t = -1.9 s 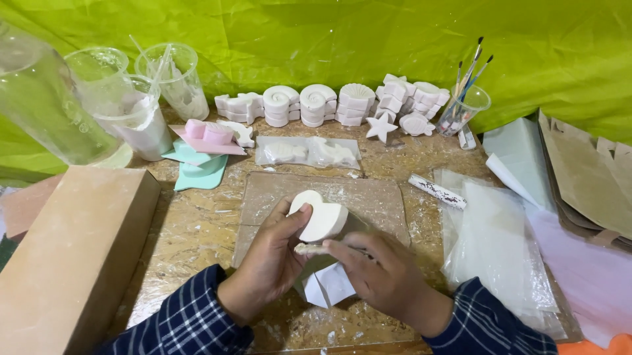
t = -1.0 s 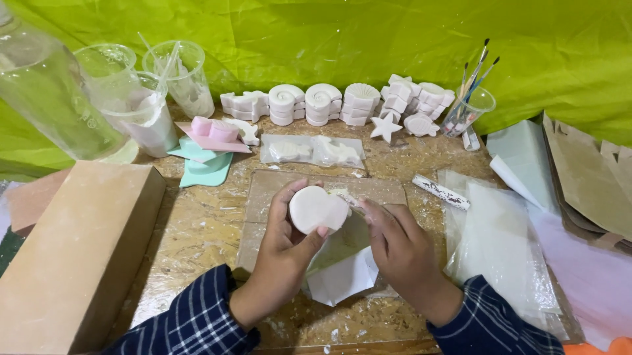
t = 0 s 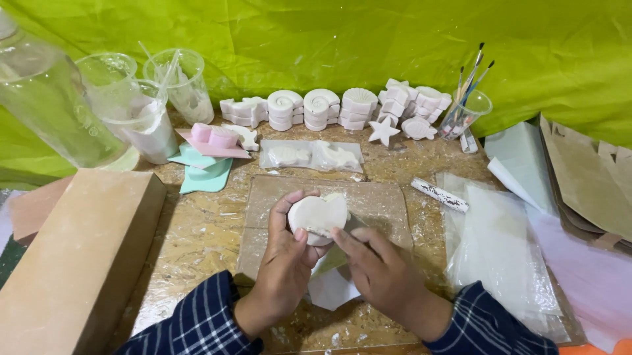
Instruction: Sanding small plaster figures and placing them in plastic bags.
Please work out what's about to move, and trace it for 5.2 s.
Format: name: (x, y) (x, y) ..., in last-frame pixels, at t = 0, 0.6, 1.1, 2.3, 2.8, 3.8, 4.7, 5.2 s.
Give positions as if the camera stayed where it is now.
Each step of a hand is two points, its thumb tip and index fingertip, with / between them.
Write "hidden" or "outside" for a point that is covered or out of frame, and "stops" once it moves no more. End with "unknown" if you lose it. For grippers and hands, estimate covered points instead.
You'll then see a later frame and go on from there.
white plaster heart figure: (318, 216) (316, 217) (320, 217) (326, 227) (328, 227) (312, 219) (307, 215) (312, 220)
small plaster-coated sanding tool: (325, 233) (331, 225) (321, 243) (336, 218) (330, 227) (319, 243) (320, 241) (334, 222)
left hand: (305, 232)/(303, 194) (289, 228)/(304, 197) (297, 232)/(308, 200) (304, 245)/(318, 208) (304, 245)/(319, 211) (293, 243)/(296, 202) (299, 234)/(288, 198) (305, 232)/(299, 203)
right hand: (353, 253)/(338, 230) (356, 248)/(343, 224) (348, 256)/(334, 238) (356, 243)/(349, 217) (354, 250)/(344, 225) (345, 261)/(335, 241) (351, 256)/(336, 238) (355, 247)/(346, 224)

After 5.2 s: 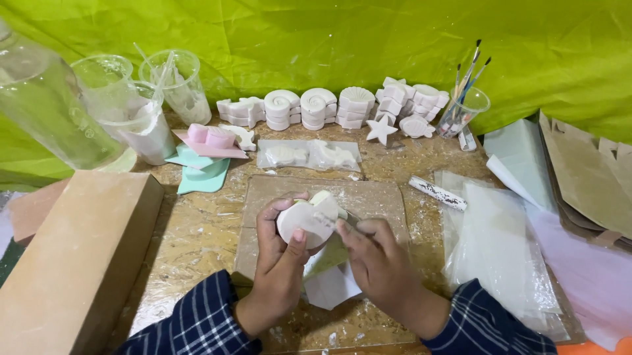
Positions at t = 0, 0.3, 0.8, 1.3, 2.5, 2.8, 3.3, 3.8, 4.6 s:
small plaster-coated sanding tool: (330, 223) (326, 227) (340, 213) (343, 213) (342, 213) (342, 212) (337, 216) (327, 227) (325, 229)
left hand: (299, 233)/(293, 204) (298, 233)/(298, 203) (302, 236)/(297, 208) (301, 236)/(297, 207) (296, 230)/(291, 203) (298, 227)/(293, 198) (291, 222)/(285, 197) (313, 234)/(295, 199) (312, 231)/(295, 198)
right hand: (351, 248)/(342, 224) (352, 250)/(340, 227) (357, 243)/(351, 217) (364, 234)/(355, 209) (366, 238)/(355, 213) (366, 233)/(354, 209) (360, 236)/(348, 217) (354, 246)/(342, 224) (352, 249)/(341, 228)

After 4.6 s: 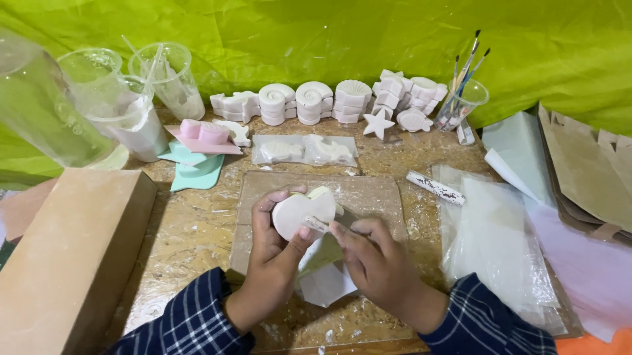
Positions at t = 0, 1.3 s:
white plaster heart figure: (303, 214) (295, 203)
left hand: (306, 229)/(289, 194) (295, 219)/(282, 184)

